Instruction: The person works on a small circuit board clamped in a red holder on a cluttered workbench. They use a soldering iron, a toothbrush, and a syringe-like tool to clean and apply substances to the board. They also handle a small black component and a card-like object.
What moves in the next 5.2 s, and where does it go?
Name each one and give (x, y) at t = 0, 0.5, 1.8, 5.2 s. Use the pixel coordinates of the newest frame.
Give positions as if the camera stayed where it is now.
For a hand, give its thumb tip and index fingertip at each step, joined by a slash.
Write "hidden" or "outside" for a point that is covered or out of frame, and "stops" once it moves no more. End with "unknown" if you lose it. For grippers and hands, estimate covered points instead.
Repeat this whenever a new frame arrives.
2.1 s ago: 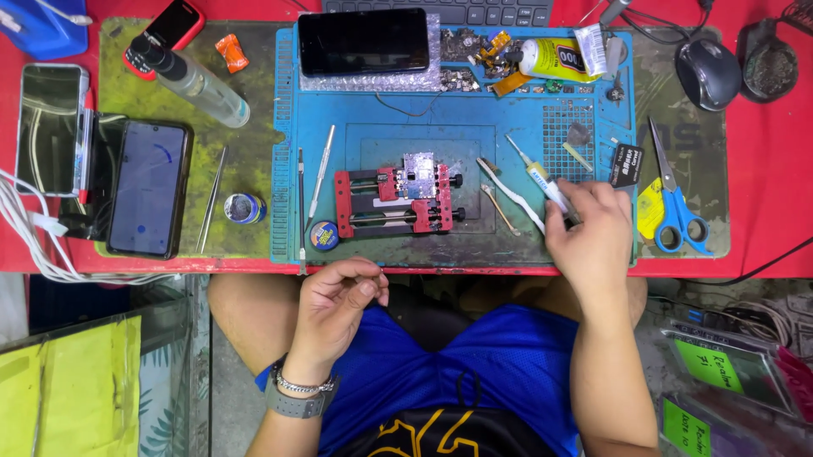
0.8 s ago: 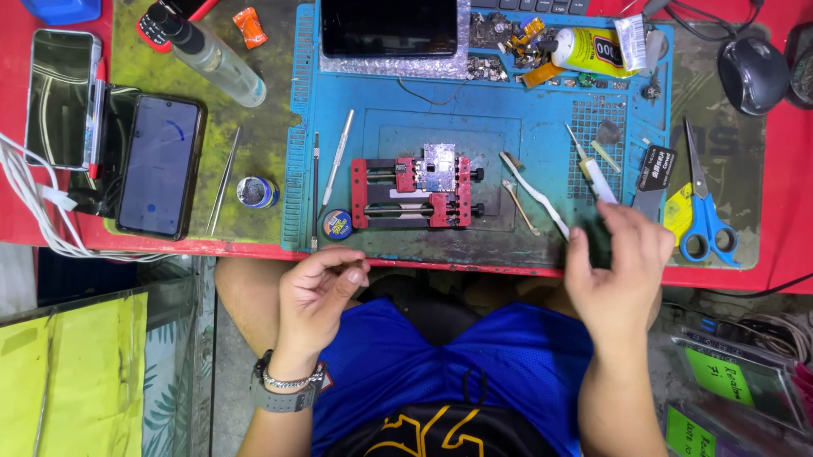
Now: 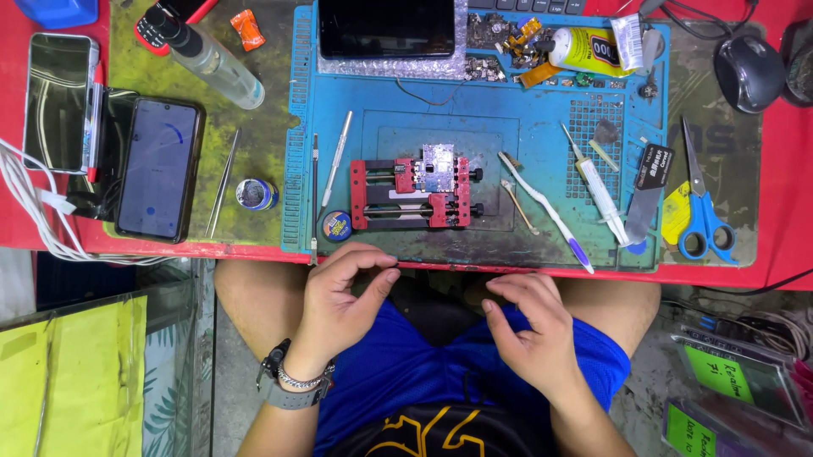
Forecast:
red holder with clamped circuit board: (410, 192) (410, 192) (448, 186) (423, 187)
left hand: (394, 271)/(394, 262) (442, 318)/(453, 303) (485, 245)/(454, 125) (347, 409)/(272, 389)
right hand: (488, 299)/(489, 289) (449, 312)/(447, 310) (474, 330)/(469, 326) (446, 352)/(447, 351)

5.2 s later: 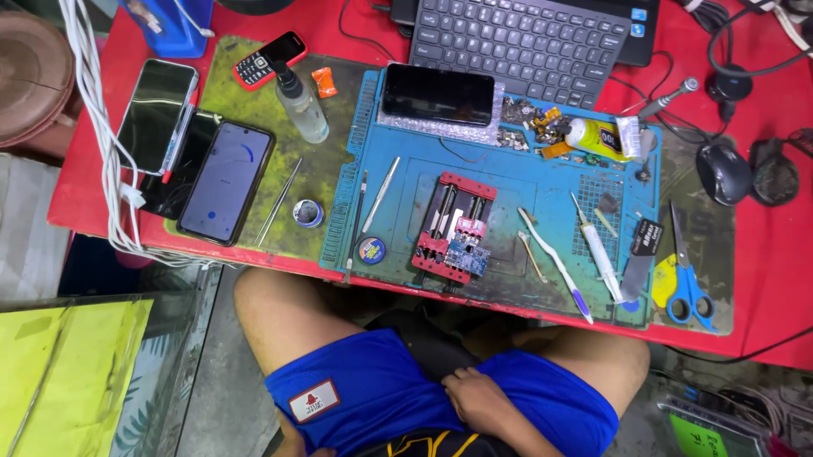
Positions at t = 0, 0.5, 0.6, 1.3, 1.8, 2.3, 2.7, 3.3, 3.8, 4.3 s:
round blue jar lid with yellow label: (371, 250) (371, 250) (371, 250) (371, 250) (371, 250) (371, 250) (371, 250) (371, 250) (351, 241) (307, 213)
left hand: (341, 440)/(268, 410) (380, 408)/(392, 384) (413, 397)/(404, 383) (387, 355)/(377, 354) (430, 389)/(407, 380) (412, 389)/(402, 374) (330, 367)/(339, 331) (359, 313)/(357, 291) (354, 256)/(359, 225) (316, 227)/(314, 200)
right hand: (447, 391)/(447, 391) (442, 388)/(446, 387) (441, 383)/(449, 381) (472, 386)/(480, 387) (476, 388)/(495, 387) (479, 363)/(481, 345) (490, 395)/(498, 363) (492, 375)/(482, 353) (475, 369)/(477, 348) (474, 368)/(476, 348)

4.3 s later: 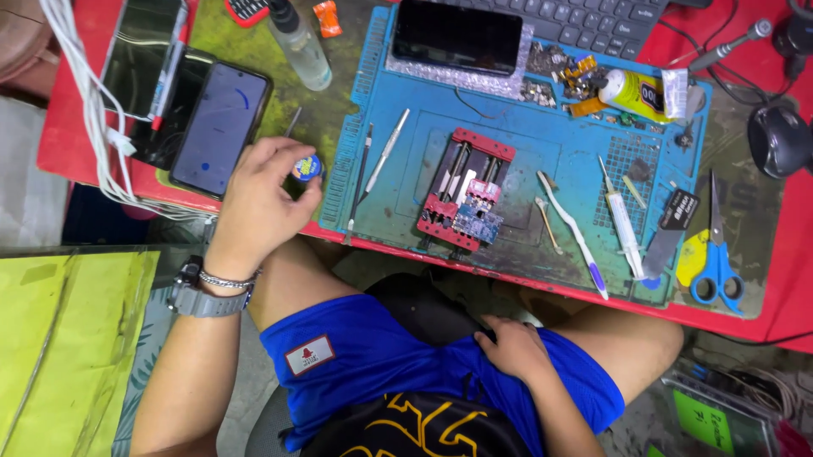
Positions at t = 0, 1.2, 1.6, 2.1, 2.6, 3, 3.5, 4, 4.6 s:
white flux syringe with needle: (624, 225) (624, 225) (624, 225) (624, 225) (624, 225) (624, 225) (624, 225) (624, 225) (558, 311)
left hand: (313, 182)/(312, 151) (446, 249)/(458, 196) (450, 243)/(461, 197) (485, 201)/(496, 184) (498, 193)/(501, 185) (498, 208)/(501, 204) (497, 196)/(501, 193) (429, 216)/(413, 212) (430, 265)/(417, 253)
right hand: (477, 335)/(480, 315) (479, 329)/(484, 316) (481, 329)/(484, 315) (481, 328)/(482, 315) (483, 330)/(484, 315) (483, 330)/(483, 316) (482, 332)/(480, 316) (613, 286)/(618, 278) (559, 330)/(579, 300)

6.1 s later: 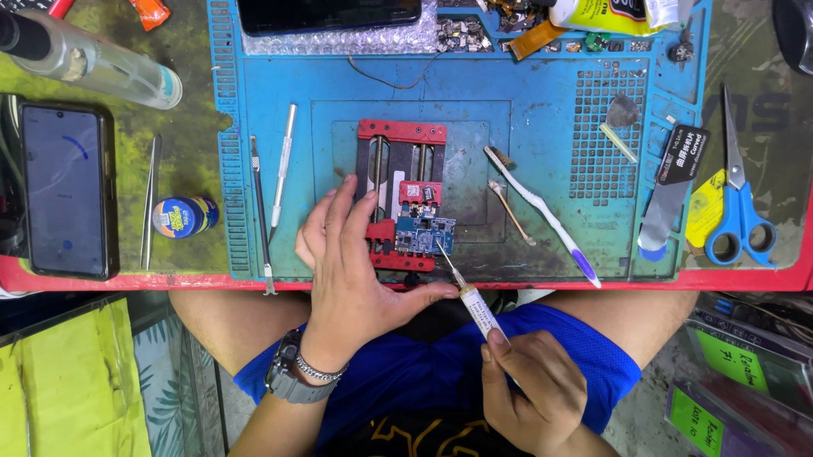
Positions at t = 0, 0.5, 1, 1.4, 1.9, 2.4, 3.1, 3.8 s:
right hand: (488, 343)/(491, 337) (487, 342)/(491, 335) (488, 344)/(492, 333) (488, 349)/(506, 371) stops

